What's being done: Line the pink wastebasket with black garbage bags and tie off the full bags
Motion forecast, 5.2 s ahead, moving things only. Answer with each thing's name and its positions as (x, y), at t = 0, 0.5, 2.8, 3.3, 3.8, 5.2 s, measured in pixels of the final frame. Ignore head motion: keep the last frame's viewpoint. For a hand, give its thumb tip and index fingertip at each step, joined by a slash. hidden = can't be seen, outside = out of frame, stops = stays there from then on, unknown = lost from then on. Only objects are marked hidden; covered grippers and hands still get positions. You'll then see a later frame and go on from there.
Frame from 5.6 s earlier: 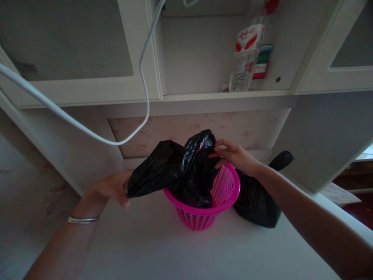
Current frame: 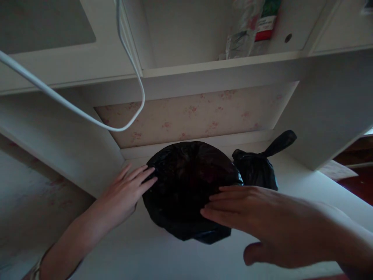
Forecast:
pink plastic wastebasket: (191, 191) (182, 184) (179, 204) (177, 200) (176, 196) (174, 200)
loose black garbage bag: (191, 192) (182, 184) (179, 210) (177, 205) (176, 199) (174, 200)
left hand: (133, 191)/(159, 185) (204, 219)/(205, 203) unknown
right hand: (244, 267)/(201, 211) (216, 202)/(203, 198) (222, 245)/(214, 235) unknown

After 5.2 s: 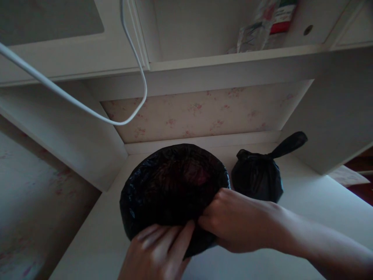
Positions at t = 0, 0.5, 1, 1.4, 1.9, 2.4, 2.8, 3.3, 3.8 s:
pink plastic wastebasket: (176, 196) (172, 188) (172, 186) (173, 191) stops
loose black garbage bag: (176, 196) (172, 191) (172, 184) (173, 194) (173, 187) (175, 192) (171, 187) (173, 188) (173, 193)
left hand: (188, 248)/(195, 228) (124, 209)/(146, 211) (193, 217)/(187, 213) (124, 199)/(140, 199) (175, 212)/(173, 230) (158, 207)/(154, 226) (179, 231)/(178, 213) (155, 224)/(154, 213) (138, 192)/(133, 187)

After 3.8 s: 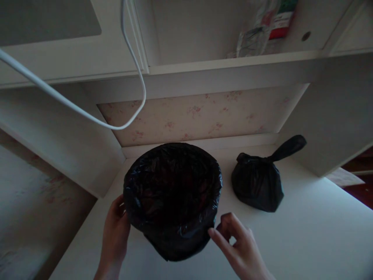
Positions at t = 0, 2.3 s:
left hand: (136, 200)/(131, 194) (174, 248)/(165, 233)
right hand: (209, 229)/(222, 239) (208, 213)/(207, 208)

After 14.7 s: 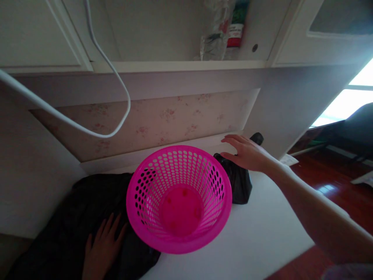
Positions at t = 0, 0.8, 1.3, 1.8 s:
tied full black garbage bag: (238, 180) (243, 177) (246, 175) hidden
left hand: (110, 240)/(124, 225) (109, 238)/(122, 223) (109, 237)/(122, 222) (117, 230)/(120, 217)

